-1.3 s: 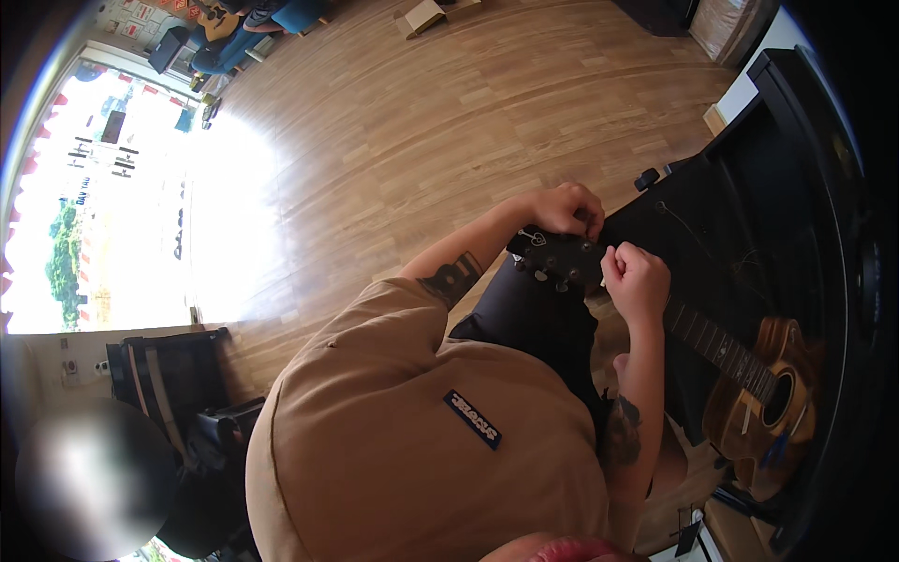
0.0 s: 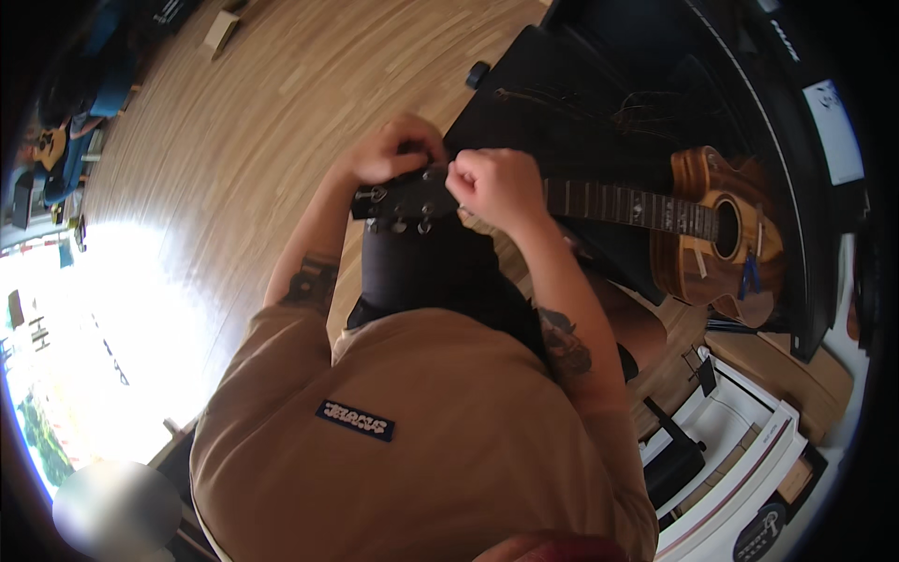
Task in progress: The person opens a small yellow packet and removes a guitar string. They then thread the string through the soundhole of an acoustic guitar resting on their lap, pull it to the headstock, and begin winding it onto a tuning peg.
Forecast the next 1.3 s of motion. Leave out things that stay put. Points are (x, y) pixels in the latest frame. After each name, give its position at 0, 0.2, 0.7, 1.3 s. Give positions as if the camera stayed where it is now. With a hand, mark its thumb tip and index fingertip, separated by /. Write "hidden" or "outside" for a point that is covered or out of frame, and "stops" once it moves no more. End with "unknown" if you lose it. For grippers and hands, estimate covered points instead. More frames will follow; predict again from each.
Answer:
left hand: (423, 162)/(435, 158) (422, 162)/(431, 159) (426, 162)/(438, 161) (375, 103)/(377, 60)

